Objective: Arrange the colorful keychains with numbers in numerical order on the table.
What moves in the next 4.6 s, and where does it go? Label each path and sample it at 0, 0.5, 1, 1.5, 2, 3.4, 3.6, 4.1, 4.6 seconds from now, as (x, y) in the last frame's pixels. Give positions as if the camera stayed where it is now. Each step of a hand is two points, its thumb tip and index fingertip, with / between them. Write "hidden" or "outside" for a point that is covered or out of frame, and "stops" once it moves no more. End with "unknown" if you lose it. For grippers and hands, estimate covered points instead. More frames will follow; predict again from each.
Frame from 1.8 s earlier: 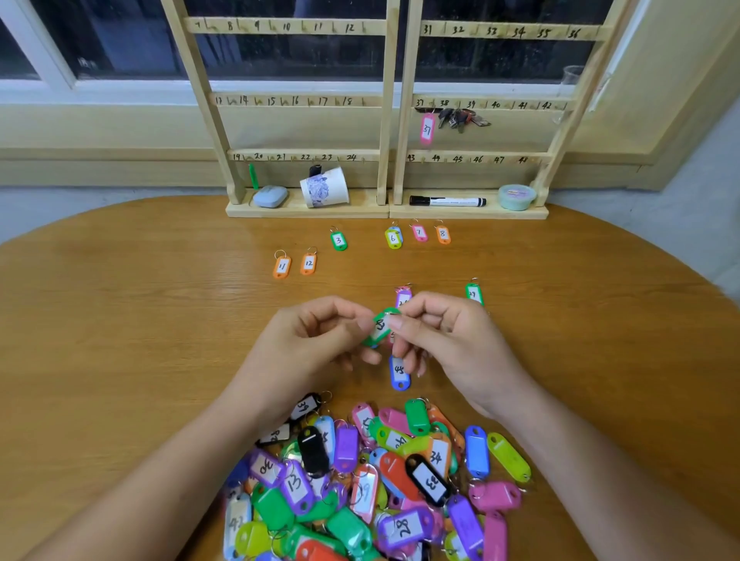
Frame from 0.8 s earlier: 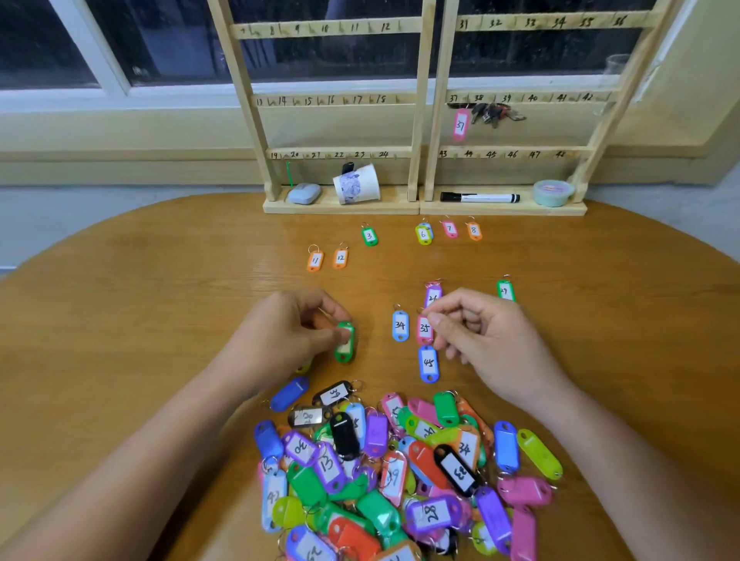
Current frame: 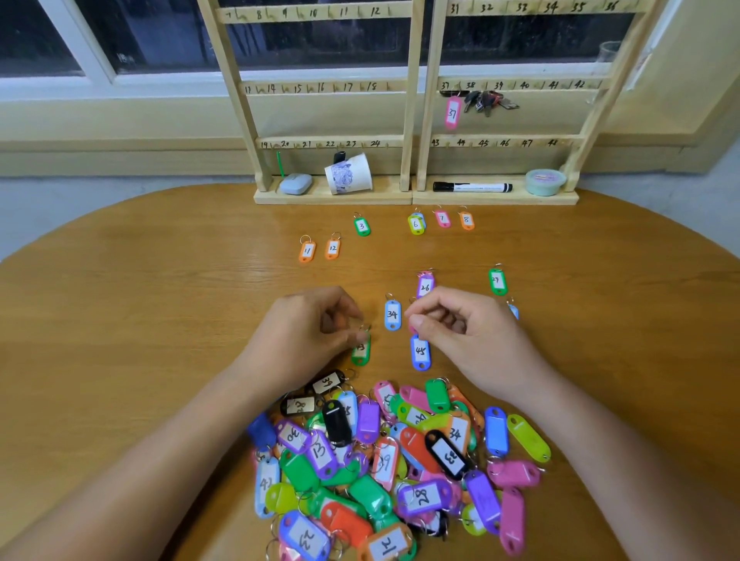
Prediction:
black key tag 39: (326, 383) (330, 382) (332, 382) (376, 313) (413, 312) (417, 313) (452, 293) (488, 309) (484, 318)
green key tag 16: (437, 396) (437, 396) (436, 397) (428, 321) (439, 288) (408, 291) (401, 290) (396, 300) (393, 298)
left hand: (366, 335)/(356, 319) (332, 385)/(330, 366) (330, 386)/(329, 373) (380, 303)/(368, 309) (403, 310)/(399, 316) (413, 308)/(408, 309) (402, 300)/(400, 299) (394, 302)/(391, 294) (383, 299)/(371, 289)
right hand: (416, 321)/(410, 324) (441, 376)/(434, 370) (441, 405)/(422, 394) (437, 319)/(438, 338) (444, 292)/(438, 301) (425, 309)/(419, 301) (458, 289)/(456, 283) (492, 295)/(493, 297) (483, 302)/(495, 306)

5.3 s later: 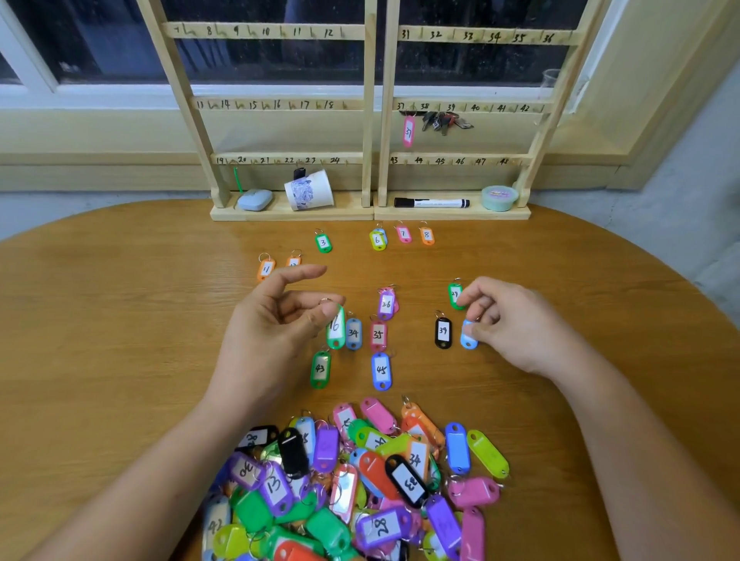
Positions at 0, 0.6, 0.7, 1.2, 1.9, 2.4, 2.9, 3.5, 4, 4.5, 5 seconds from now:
green key tag 16: (335, 326) (352, 344) (356, 347) (375, 339) (399, 249) (386, 267) stops
black key tag 32: (293, 452) (293, 452) (293, 452) (293, 452) (293, 452) (293, 452) (293, 452) (292, 453) (294, 416) (318, 338) (306, 311)
orange key tag 34: (417, 458) (417, 458) (417, 458) (417, 458) (417, 458) (417, 458) (417, 458) (418, 458) (422, 395) (356, 327) (352, 334)
left hand: (333, 306)/(323, 270) (350, 319)/(339, 300) (355, 324)/(343, 305) (349, 317)/(347, 307) (294, 284)/(299, 290) (307, 305)/(309, 303) (322, 369)/(320, 359) (292, 476)/(305, 427) (294, 406)/(287, 391) (310, 334)/(298, 328) (303, 319)/(295, 303)
right hand: (466, 329)/(458, 307) (378, 337)/(377, 330) (369, 348)/(369, 333) (384, 336)/(385, 328) (403, 245)/(404, 243) (397, 255)/(393, 257) (408, 381)/(407, 383) (413, 464)/(423, 451) (426, 383)/(434, 381) (359, 310)/(358, 306) (353, 308)/(355, 302)

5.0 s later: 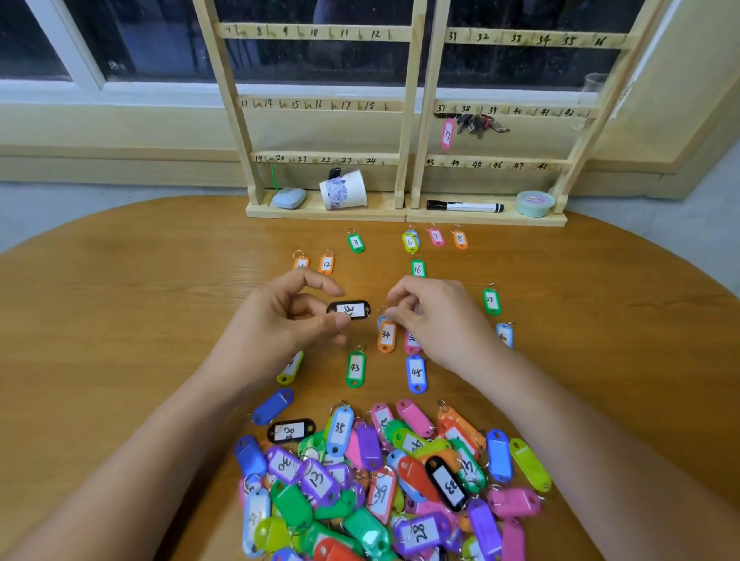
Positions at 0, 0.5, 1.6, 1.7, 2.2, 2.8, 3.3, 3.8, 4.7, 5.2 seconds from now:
black key tag 32: (348, 310) (360, 302) (319, 323) (319, 326) stops
light blue key tag 35: (340, 430) (340, 430) (340, 430) (340, 430) (340, 430) (340, 430) (338, 422) (341, 376) (410, 330) (419, 340)
black key tag 33: (446, 484) (446, 484) (446, 484) (446, 484) (446, 484) (448, 487) (461, 490) (460, 492) (462, 476) (463, 482)
left hand: (344, 318)/(335, 301) (346, 308)/(352, 316) (311, 307)/(312, 312) (314, 309)/(313, 312) (355, 356)/(354, 347) (353, 429)/(350, 398) (348, 407)/(349, 406) (341, 353)/(350, 359) (406, 308)/(403, 316) (411, 351)/(408, 350)
right hand: (389, 309)/(390, 303) (374, 301)/(374, 300) (398, 319)/(398, 314) (418, 316)/(415, 310) (479, 422)/(481, 417) (461, 478)/(469, 445) (465, 447)/(480, 456) (450, 477)/(452, 450) (464, 443)/(472, 446) (472, 485)/(454, 457)

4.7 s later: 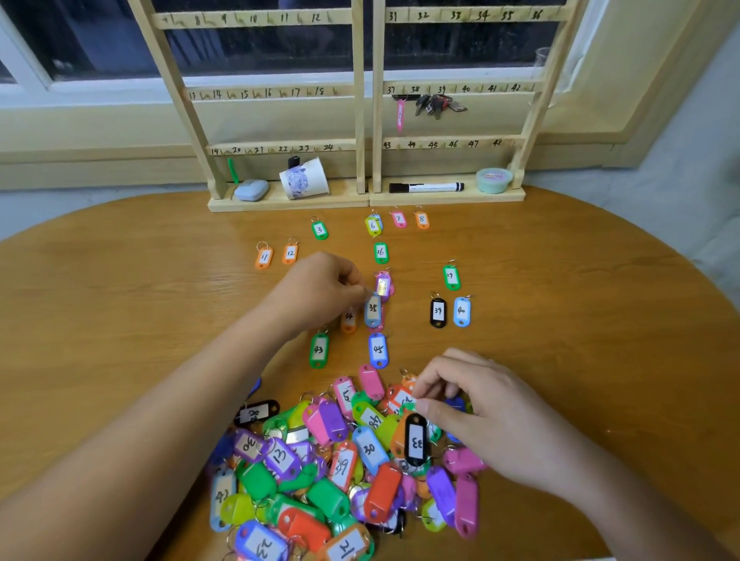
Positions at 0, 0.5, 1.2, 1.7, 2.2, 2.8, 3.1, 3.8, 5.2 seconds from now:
black key tag 33: (416, 440) (416, 444) (405, 408) (415, 322) (411, 301) (327, 304) (321, 311) hidden (324, 311)
pink key tag 5: (345, 393) (345, 393) (346, 398) (348, 404) (323, 346) (279, 280) (293, 293) (311, 303) (340, 228)
left hand: (367, 289)/(363, 297) (369, 329)/(365, 327) (356, 406)/(361, 377) (351, 390)/(354, 369) (311, 334)/(312, 338) (265, 275)/(265, 285) (282, 288)/(281, 292) (297, 300)/(290, 291) (344, 214)/(341, 210)
right hand: (419, 409)/(425, 411) (425, 446)/(407, 422) (409, 414)/(419, 402) (424, 338)/(423, 309) (418, 302)/(419, 304) (324, 295)/(333, 284) (320, 294)/(330, 288) (326, 307)/(323, 307) (401, 287)/(397, 291)

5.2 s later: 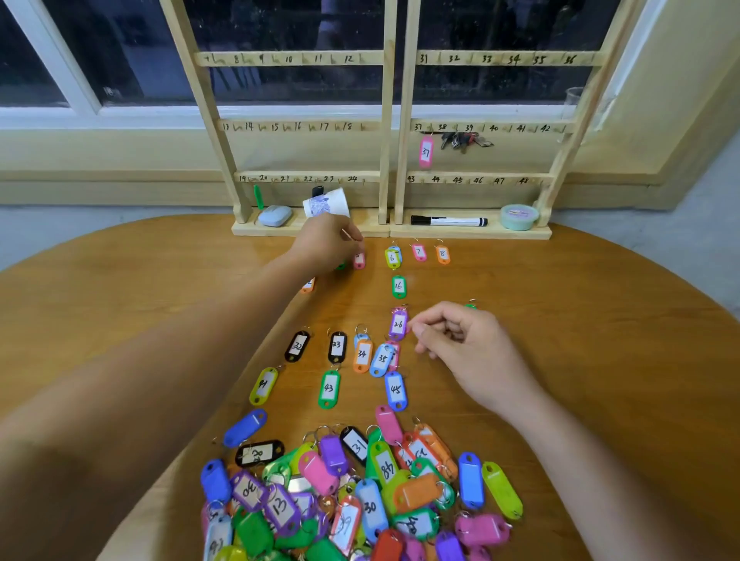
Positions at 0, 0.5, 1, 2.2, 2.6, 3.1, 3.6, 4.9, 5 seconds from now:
pink key tag 42: (388, 425) (388, 425) (388, 425) (379, 393) (377, 361) (381, 329) (368, 350) (302, 380) (302, 380)
blue key tag 7: (244, 428) (244, 428) (244, 428) (247, 419) (249, 397) (348, 355) (345, 373) (289, 340) (290, 340)
left hand: (364, 245)/(361, 240) (360, 243)/(350, 235) (321, 317)/(318, 304) (237, 436)/(247, 419) (232, 402)/(245, 396) (346, 352)/(350, 339) (356, 353)/(356, 355) (282, 319)/(281, 319) (282, 318)/(288, 318)
right hand: (418, 328)/(414, 333) (420, 328)/(414, 331) (397, 387)/(400, 384) (373, 380)/(380, 384) (387, 360)/(379, 336) (394, 340)/(404, 334) (377, 354)/(384, 359) (336, 329)/(336, 332) (353, 326)/(348, 331)

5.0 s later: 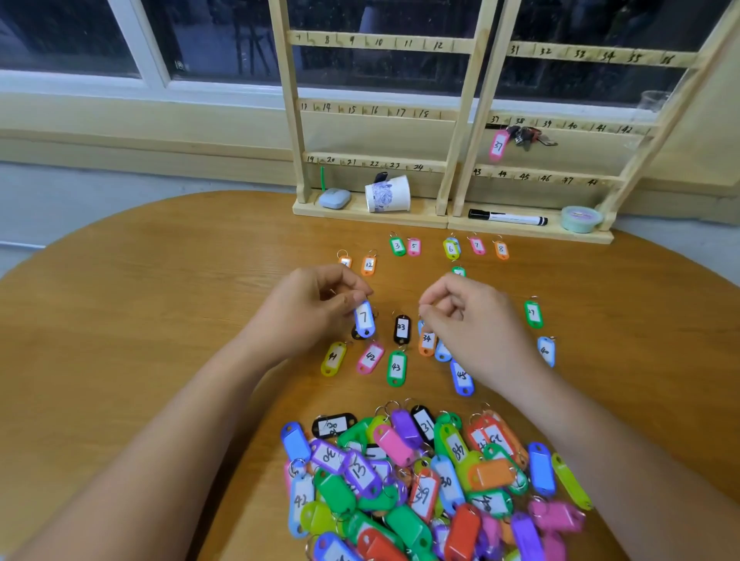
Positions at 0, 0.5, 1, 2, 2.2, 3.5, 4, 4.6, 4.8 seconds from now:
blue key tag 7: (363, 318) (400, 337) (458, 253) (485, 252) stops
yellow-green key tag: (571, 482) (571, 482) (571, 482) (571, 482) (571, 482) (570, 480) (572, 474) (581, 462) (575, 475)
left hand: (359, 295)/(365, 296) (396, 317)/(390, 306) (458, 237)/(453, 227) (458, 249)/(455, 239) (428, 288)/(428, 275) (389, 433)/(411, 414) (414, 422)/(438, 412) (432, 428)/(435, 414) (426, 430)/(435, 407)
right hand: (428, 310)/(426, 313) (467, 330)/(468, 331) (491, 319)/(493, 321) (572, 285)/(567, 285) (564, 299)/(555, 290) (571, 476)/(577, 463) (566, 485)/(578, 475) (569, 480)/(586, 474) (577, 486)/(590, 477)

